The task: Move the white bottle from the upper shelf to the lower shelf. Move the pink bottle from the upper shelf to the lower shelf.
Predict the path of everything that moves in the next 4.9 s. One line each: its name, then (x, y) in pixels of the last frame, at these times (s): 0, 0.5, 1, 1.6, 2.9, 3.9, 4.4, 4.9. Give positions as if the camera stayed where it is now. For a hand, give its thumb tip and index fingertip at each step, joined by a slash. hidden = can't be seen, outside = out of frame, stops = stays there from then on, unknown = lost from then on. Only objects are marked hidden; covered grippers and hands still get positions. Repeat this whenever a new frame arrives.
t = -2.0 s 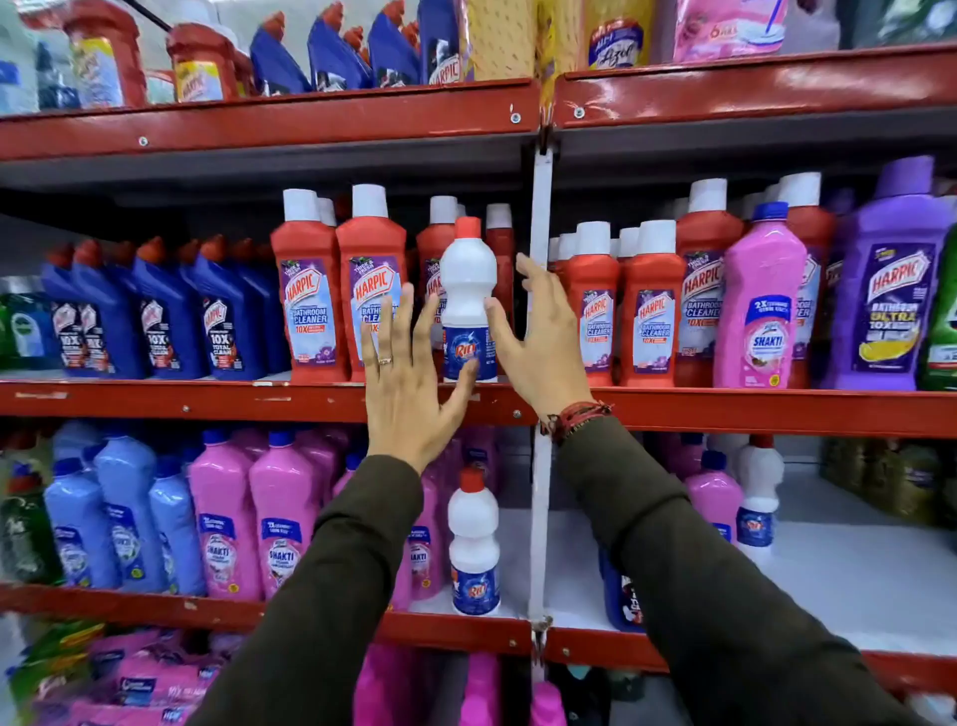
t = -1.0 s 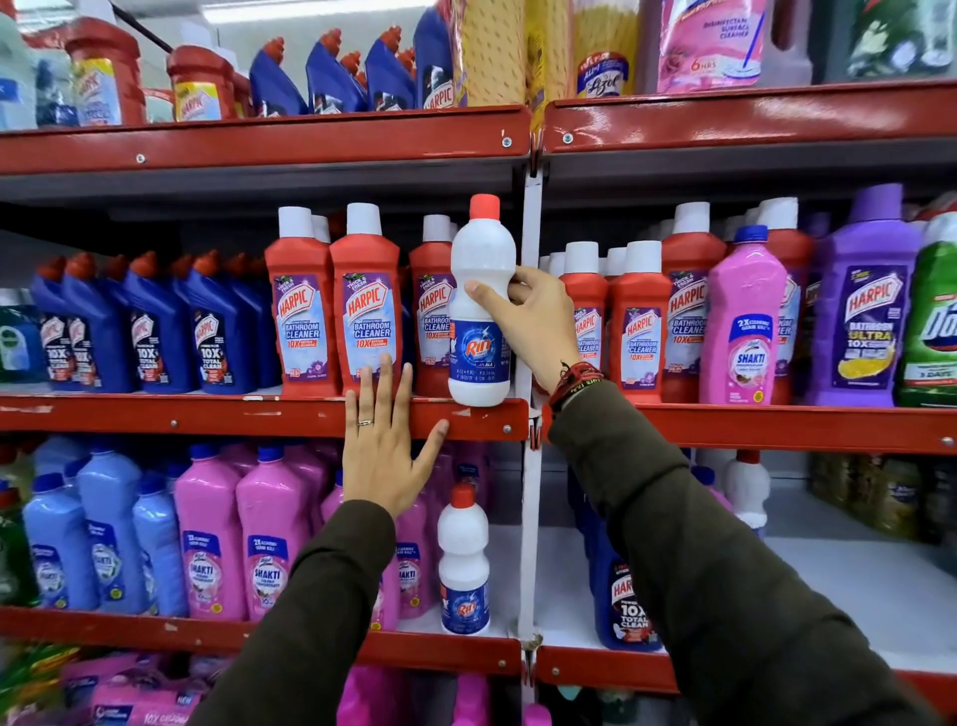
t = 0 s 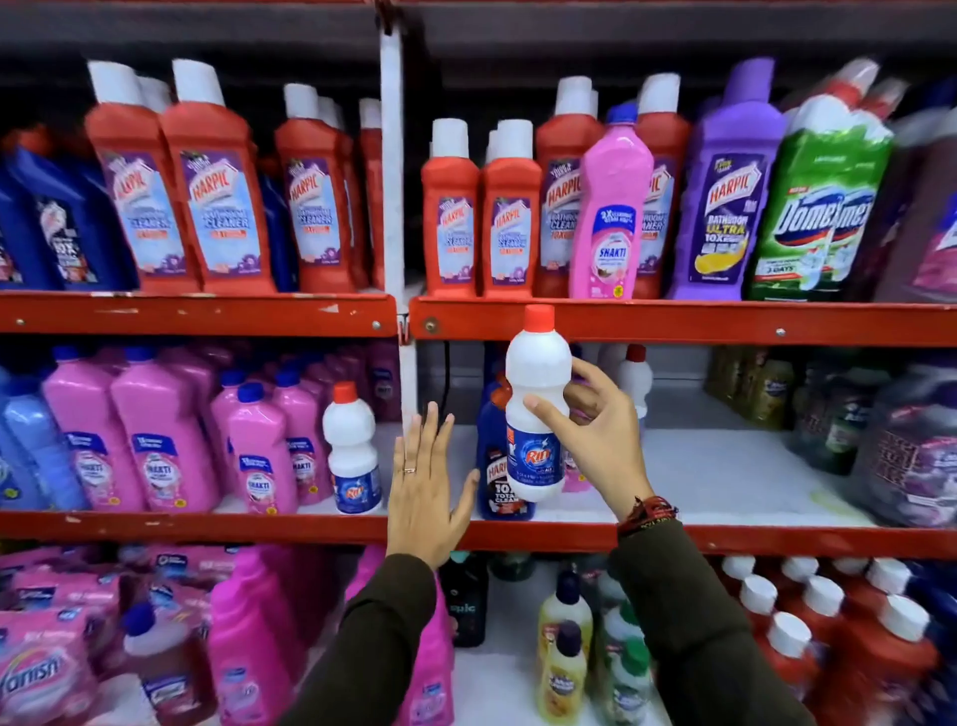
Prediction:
white Rin bottle with red cap: (537, 404) (643, 438) (654, 426) (645, 428) stops
white Rin bottle with red cap: (351, 449) (351, 449) (351, 449) (351, 449) (345, 447) (510, 489) (669, 448) (680, 455)
left hand: (471, 469)/(446, 416) (503, 514)/(455, 476) (504, 510)/(455, 476) (504, 512)/(461, 474) (338, 538)/(325, 497) (450, 537)/(432, 492) (501, 532)/(467, 494) (504, 537)/(467, 494)
right hand: (531, 404)/(555, 360) (637, 449)/(663, 411) (647, 435)/(671, 407) (659, 441)/(686, 413) (329, 455)/(366, 433) (500, 485)/(525, 456) (655, 451)/(676, 421) (664, 459)/(680, 424)

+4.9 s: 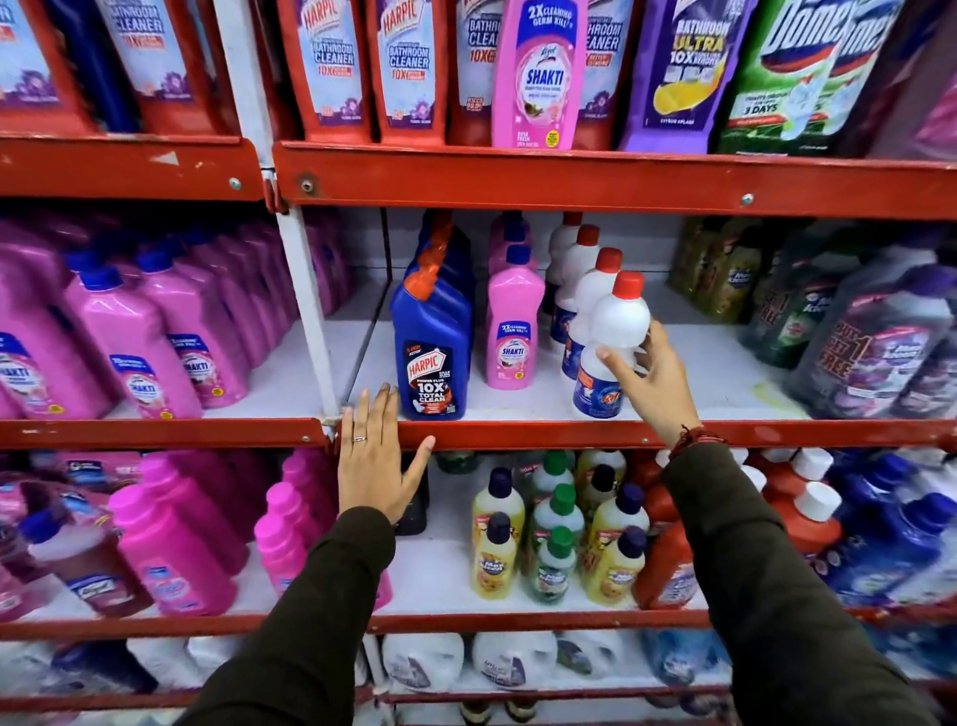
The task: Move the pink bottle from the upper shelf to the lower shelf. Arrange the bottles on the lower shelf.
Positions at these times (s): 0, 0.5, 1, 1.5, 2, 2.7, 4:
pink Shakti bottle with blue cap: (543, 52) (543, 52) (543, 52) (544, 10) outside (536, 186) (523, 348)
left hand: (426, 436)/(389, 393) (401, 426)/(381, 383) (435, 276)/(401, 203) (443, 195)/(392, 111) (450, 200)/(394, 112) (422, 277)/(378, 202) (414, 411)/(384, 372)
right hand: (602, 352)/(625, 315) (617, 336)/(666, 298) (557, 173)/(623, 101) (530, 39)/(550, 32) outside (543, 205)/(558, 181) (531, 372)/(543, 340)

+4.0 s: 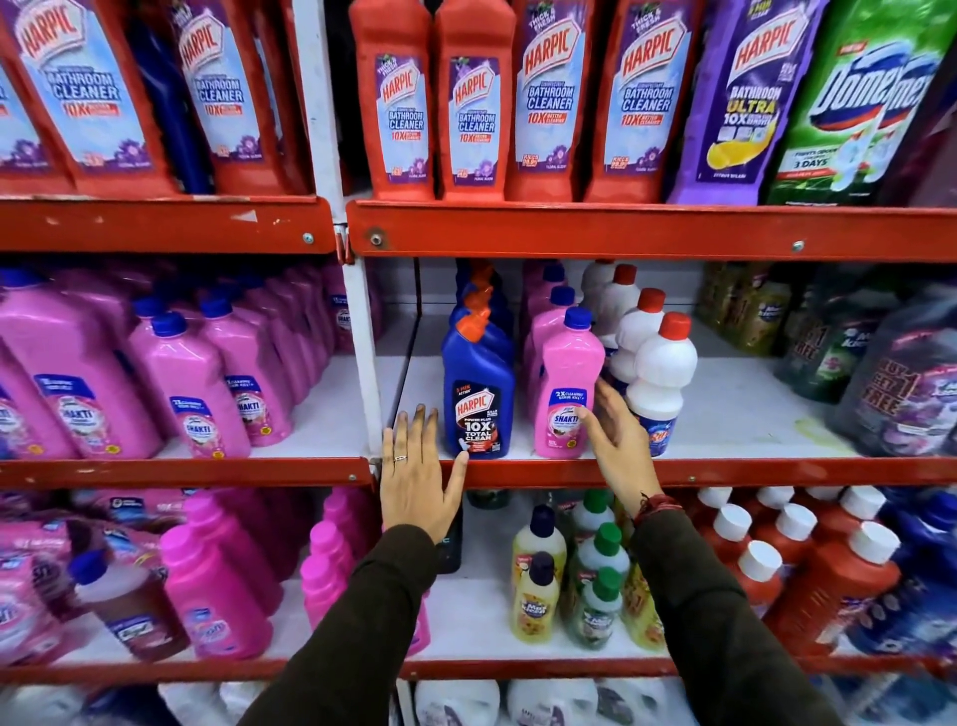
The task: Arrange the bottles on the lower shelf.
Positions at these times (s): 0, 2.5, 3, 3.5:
left hand: (462, 450)/(429, 411) (563, 402)/(540, 381) unknown

